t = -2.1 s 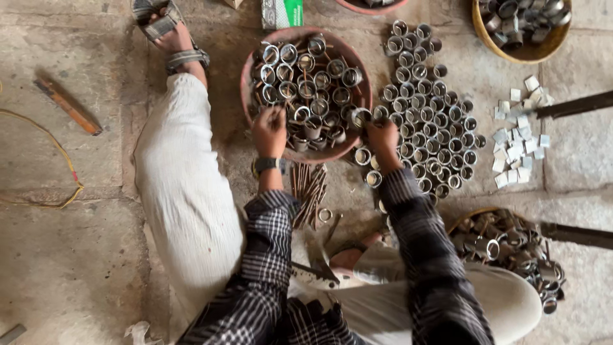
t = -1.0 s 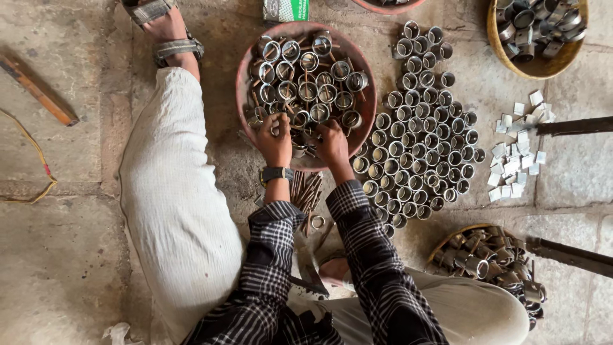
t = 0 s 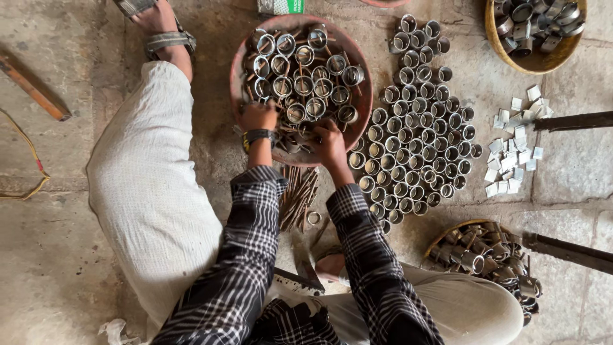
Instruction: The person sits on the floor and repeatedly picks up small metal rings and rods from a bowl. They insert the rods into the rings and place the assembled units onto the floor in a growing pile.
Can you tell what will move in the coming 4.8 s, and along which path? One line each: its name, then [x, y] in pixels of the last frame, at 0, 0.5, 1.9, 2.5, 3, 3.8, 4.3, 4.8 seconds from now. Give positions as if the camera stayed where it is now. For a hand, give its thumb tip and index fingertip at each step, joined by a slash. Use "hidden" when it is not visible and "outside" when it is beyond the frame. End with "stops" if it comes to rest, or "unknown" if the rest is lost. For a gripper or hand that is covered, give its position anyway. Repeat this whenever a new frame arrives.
metal ring cup: hidden hidden [347, 166] [348, 168] [354, 162] [382, 177] [388, 181] [401, 197]
thin copper rod: hidden hidden hidden hidden [372, 177] [391, 202] [396, 207] [402, 216]
left hand: [270, 103]/[264, 110] [255, 81]/[249, 84] [342, 174]/[348, 155] [347, 177]/[337, 165] [354, 158]/[355, 152] [375, 185]/[378, 175] [378, 186]/[385, 176] [386, 202]/[394, 196]
right hand: [308, 138]/[312, 130] [310, 148]/[314, 136] [356, 169]/[356, 168] [336, 163]/[342, 168] [375, 192]/[372, 192] [397, 230]/[396, 215] [401, 229]/[403, 218] [408, 228]/[411, 224]

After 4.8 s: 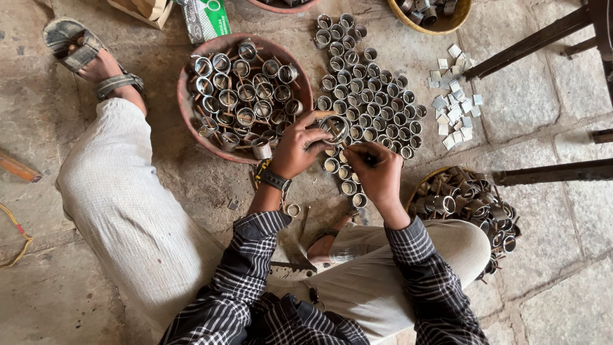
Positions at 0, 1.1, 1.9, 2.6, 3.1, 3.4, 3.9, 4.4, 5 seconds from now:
metal ring cup: [333, 128] [332, 127] [227, 99] [211, 80] stops
metal ring cup: hidden hidden hidden [337, 162] [315, 149] [297, 128] [292, 118] [298, 109] [314, 114]
left hand: [331, 144]/[333, 136] [327, 141]/[331, 133] [228, 95]/[214, 87] [224, 85]/[207, 71] [313, 150]/[314, 126] [300, 142]/[297, 135] [300, 129]/[292, 112] [292, 115]/[293, 114] [317, 131]/[314, 124]
right hand: [347, 151]/[349, 148] [343, 140]/[346, 133] [332, 146]/[333, 139] [334, 167]/[338, 160] [323, 150]/[325, 148] [316, 134]/[316, 121] [289, 206]/[300, 201] [320, 154]/[316, 153] [338, 159]/[333, 148]

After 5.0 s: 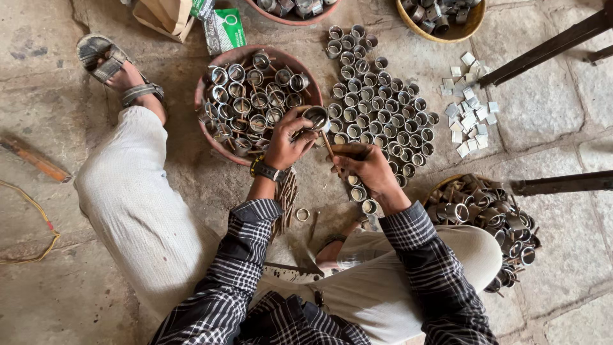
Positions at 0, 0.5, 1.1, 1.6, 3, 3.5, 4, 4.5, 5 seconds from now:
metal ring cup: [315, 119] [319, 118] [331, 125] [333, 123] [338, 134] [314, 95] stops
metal ring cup: hidden hidden hidden hidden hidden hidden [340, 146] [325, 150] [310, 131]
left hand: [318, 135]/[315, 128] [323, 134]/[320, 126] [331, 141]/[330, 133] [333, 140]/[332, 131] [247, 88]/[240, 80] [237, 86]/[230, 81] [259, 92]/[254, 87] [293, 116]/[288, 109] [315, 136]/[304, 132]
right hand: [337, 161]/[333, 150] [340, 156]/[338, 148] [345, 156]/[342, 143] [347, 151]/[345, 144] [343, 138]/[347, 136] [319, 93]/[324, 93] [333, 146]/[338, 135] [323, 148]/[326, 152] [323, 135]/[319, 130]

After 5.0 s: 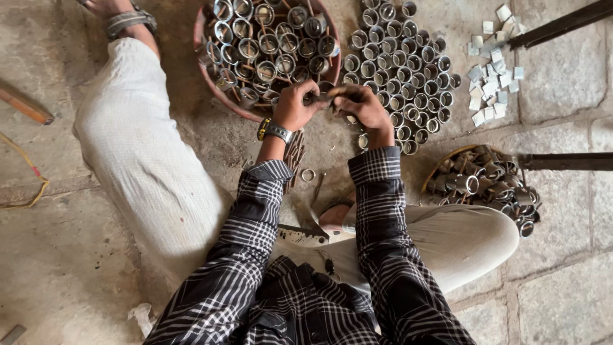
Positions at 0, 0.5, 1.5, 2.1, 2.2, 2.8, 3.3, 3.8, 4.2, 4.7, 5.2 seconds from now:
metal ring cup: [323, 94] [304, 79] [303, 80] [330, 91] [331, 91] [364, 112] [367, 112] [367, 114] [364, 113] [361, 111] [312, 107]
thin copper rod: hidden hidden [332, 141] [349, 108] [349, 108] [364, 118] [365, 118] [367, 120] [371, 119] hidden hidden
left hand: [327, 99]/[315, 93] [303, 78]/[301, 71] [310, 85]/[305, 75] [323, 95]/[325, 86] [324, 95]/[325, 86] [346, 115]/[353, 107] [345, 116]/[356, 106] [349, 117]/[355, 113] [360, 118]/[362, 110] [343, 100]/[342, 78] [234, 44]/[228, 36]
right hand: [337, 101]/[333, 94] [286, 166]/[295, 165] [334, 147]/[331, 141] [358, 129]/[356, 118] [361, 127]/[358, 118] [369, 126]/[373, 121] [371, 125]/[374, 122] [375, 132]/[375, 118] [379, 116]/[379, 111] [376, 107]/[374, 105] [328, 104]/[329, 100]

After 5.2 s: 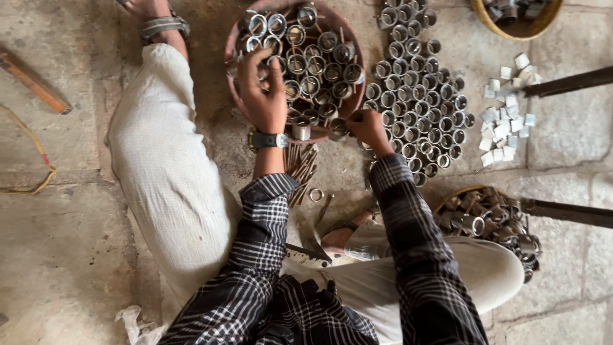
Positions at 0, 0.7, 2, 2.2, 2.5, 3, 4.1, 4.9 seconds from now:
metal ring cup: [338, 128] [341, 14] [337, 10] stops
metal ring cup: hidden hidden [364, 139] [358, 138] [350, 121] [327, 88] [352, 91] [393, 119]
thin copper rod: hidden hidden hidden hidden hidden hidden [380, 134] [433, 184]
left hand: [274, 59]/[269, 51] [265, 46]/[259, 42] [339, 99]/[336, 95] [350, 127]/[349, 107] [353, 131]/[352, 113] [335, 101]/[323, 74] [355, 111]/[343, 99] [394, 142]/[389, 125]
right hand: [349, 123]/[350, 119] [356, 31]/[358, 32] [355, 142]/[360, 143] [361, 137]/[360, 138] [358, 127]/[355, 123] [289, 172]/[302, 180] [396, 167]/[392, 157] [413, 164]/[422, 165]

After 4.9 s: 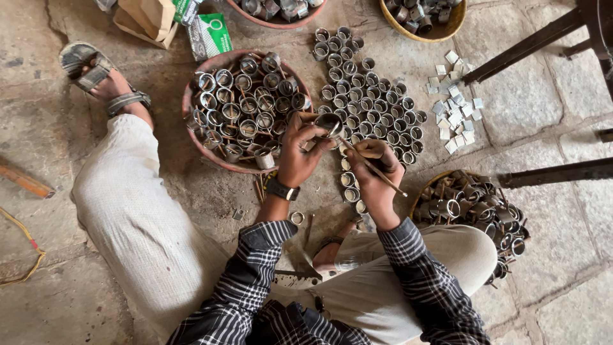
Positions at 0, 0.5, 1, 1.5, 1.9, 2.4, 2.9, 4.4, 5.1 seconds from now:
metal ring cup: [328, 126] [323, 124] [333, 128] [339, 131] [319, 120] [344, 133] [326, 151] hidden hidden
metal ring cup: hidden hidden hidden hidden hidden hidden hidden [347, 178] [273, 127]
thin copper rod: [372, 167] [357, 162] [361, 161] [364, 163] [342, 145] [354, 148] [311, 144] hidden hidden
left hand: [335, 143]/[326, 131] [333, 143]/[325, 132] [341, 148]/[334, 137] [345, 152]/[340, 139] [330, 139]/[324, 130] [348, 153]/[344, 142] [256, 105]/[235, 92] [263, 107]/[262, 106] [283, 131]/[273, 131]
right hand: [351, 154]/[358, 153] [345, 164]/[344, 144] [348, 155]/[351, 150] [350, 154]/[356, 152] [351, 155]/[354, 150] [360, 144]/[357, 140] [334, 149]/[335, 148] [339, 177]/[344, 180] [299, 156]/[291, 149]

